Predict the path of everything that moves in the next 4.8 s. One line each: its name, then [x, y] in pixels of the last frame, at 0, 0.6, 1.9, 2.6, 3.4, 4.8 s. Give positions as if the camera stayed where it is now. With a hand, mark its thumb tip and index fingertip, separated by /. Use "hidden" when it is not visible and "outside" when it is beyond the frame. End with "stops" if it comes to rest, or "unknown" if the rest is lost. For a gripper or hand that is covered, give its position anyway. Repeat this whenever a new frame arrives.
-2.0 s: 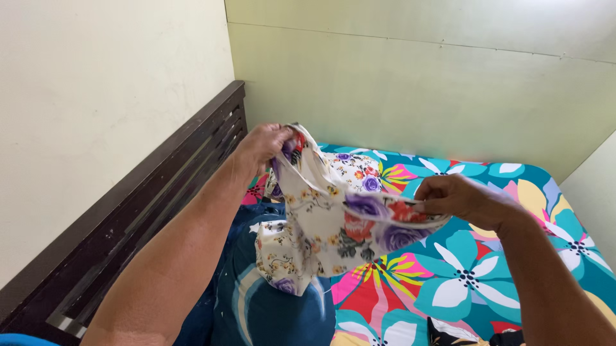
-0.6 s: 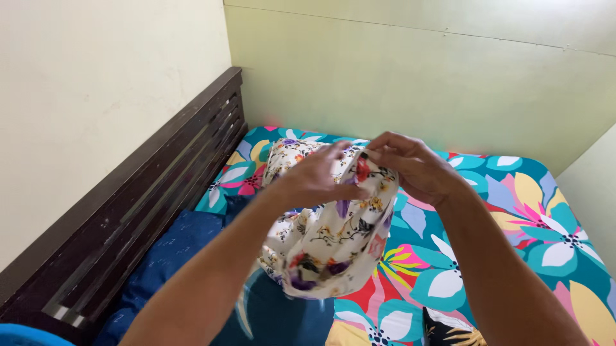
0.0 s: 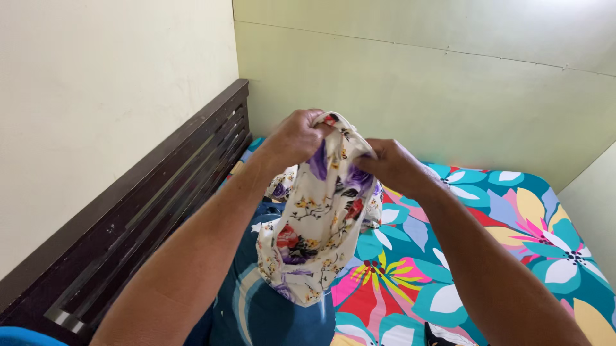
white floral pillowcase: [322, 207] [322, 191] [323, 187] [327, 201] [328, 193] [339, 207]
left hand: [330, 127]/[334, 128] [267, 119]/[280, 112] [286, 114]/[297, 103] [328, 156]/[310, 106] [296, 134]/[300, 122] [333, 197]/[304, 152]
right hand: [353, 163]/[348, 161] [354, 117]/[353, 121] [370, 133]/[364, 140] [358, 155]/[362, 150] [360, 158]/[359, 156] [357, 154]/[355, 156]

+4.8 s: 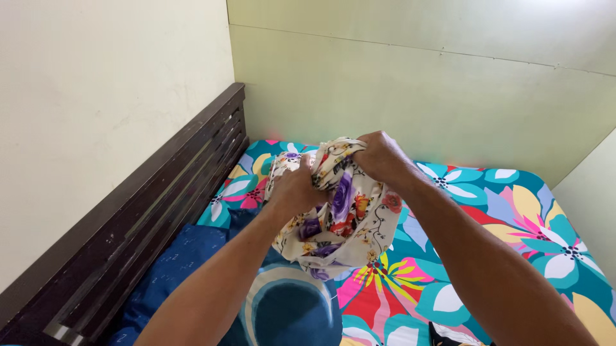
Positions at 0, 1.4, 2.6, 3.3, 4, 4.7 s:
white floral pillowcase: [339, 210] [335, 191] [338, 191] [338, 183] [343, 177] [347, 191]
left hand: [332, 200]/[301, 154] [314, 146]/[300, 136] [320, 137]/[309, 121] [291, 156]/[298, 147] [333, 156]/[301, 120] [318, 142]/[325, 139]
right hand: [355, 155]/[353, 156] [355, 176]/[360, 161] [358, 169]/[359, 162] [373, 145]/[370, 138] [375, 147]/[376, 143] [360, 156]/[359, 158]

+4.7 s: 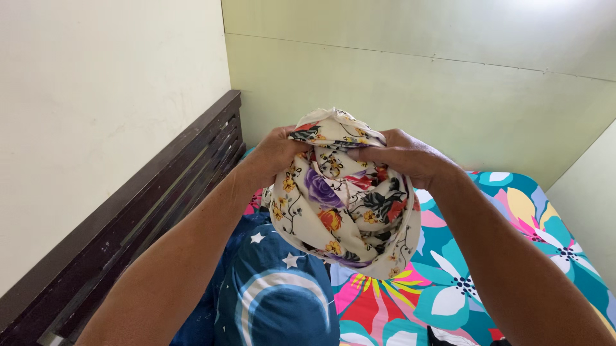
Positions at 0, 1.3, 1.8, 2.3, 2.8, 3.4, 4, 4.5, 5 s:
white floral pillowcase: [342, 194] [339, 212] [349, 207] [325, 215] [315, 207] [314, 220] [306, 225] [317, 217] [328, 201]
left hand: [313, 146]/[320, 144] [316, 148]/[323, 154] [343, 170]/[346, 182] [322, 159]/[333, 167] [320, 164]/[328, 167] [320, 169]/[326, 177] [310, 174]/[316, 179] [294, 186]/[297, 186] [275, 198]/[290, 197]
right hand: [354, 159]/[354, 161] [356, 162]/[347, 166] [367, 150]/[360, 138] [346, 180]/[346, 174] [341, 170]/[344, 162] [340, 179]/[345, 175] [329, 178]/[341, 175] [385, 119]/[390, 123] [389, 81]/[394, 82]

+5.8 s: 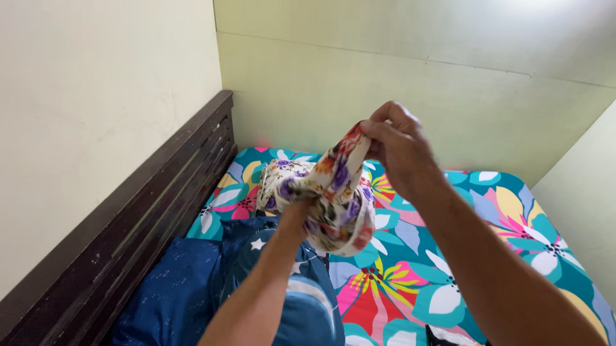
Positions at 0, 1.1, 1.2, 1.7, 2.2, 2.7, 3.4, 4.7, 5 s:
white floral pillowcase: [335, 197] [308, 210] [309, 207] [316, 221] [320, 211] [314, 212] [316, 191] [293, 188] [299, 184]
left hand: [314, 195]/[319, 192] [312, 161]/[312, 156] [306, 170]/[307, 161] [298, 161]/[294, 151] [317, 168]/[317, 164] [315, 168]/[316, 175] [301, 160]/[313, 167] [240, 142]/[249, 146] [217, 136]/[227, 139]
right hand: [368, 121]/[373, 124] [323, 172]/[330, 145] [330, 160]/[329, 154] [332, 167]/[335, 162] [345, 164]/[342, 165] [330, 182]/[341, 165] [343, 195]/[348, 168] [394, 148]/[399, 150] [439, 139]/[440, 143]

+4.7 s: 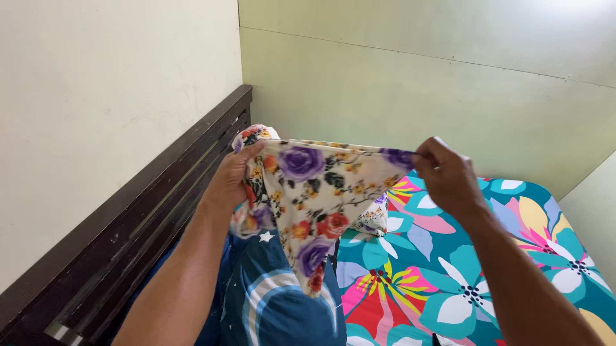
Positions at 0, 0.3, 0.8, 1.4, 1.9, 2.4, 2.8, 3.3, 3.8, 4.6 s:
white floral pillowcase: [310, 190] [316, 186] [334, 202] [320, 227] [343, 210] [346, 208] [336, 221] [325, 232] [328, 240] [330, 256]
left hand: [262, 142]/[270, 146] [240, 134]/[249, 137] [225, 135]/[234, 146] [360, 157]/[362, 176] [296, 225]/[305, 251] [304, 203]/[312, 202] [291, 185]/[305, 181] [275, 191]/[278, 184] [292, 220]/[295, 210] [302, 244]/[298, 246]
right hand: [415, 158]/[419, 160] [463, 152]/[464, 156] [492, 191]/[495, 189] [345, 175]/[348, 173] [396, 154]/[392, 151] [418, 177]/[414, 170] [395, 211]/[392, 213] [395, 222]/[400, 229] [400, 218]/[401, 224] [380, 213]/[386, 219]

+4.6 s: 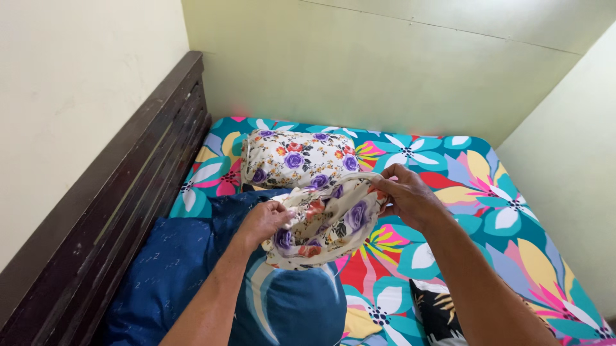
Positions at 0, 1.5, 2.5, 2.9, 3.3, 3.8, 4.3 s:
white floral pillowcase: [324, 223] [322, 164] [307, 127] [281, 55] [294, 97] [278, 199] [289, 222]
left hand: [293, 214]/[288, 217] [289, 121]/[290, 126] [215, 33]/[219, 42] outside [198, 69]/[201, 62] [198, 219]/[195, 214] [207, 228]/[222, 223]
right hand: [374, 175]/[378, 180] [375, 90]/[375, 94] [377, 20]/[371, 23] outside [379, 56]/[360, 52] [343, 188]/[333, 186] [351, 195]/[340, 191]

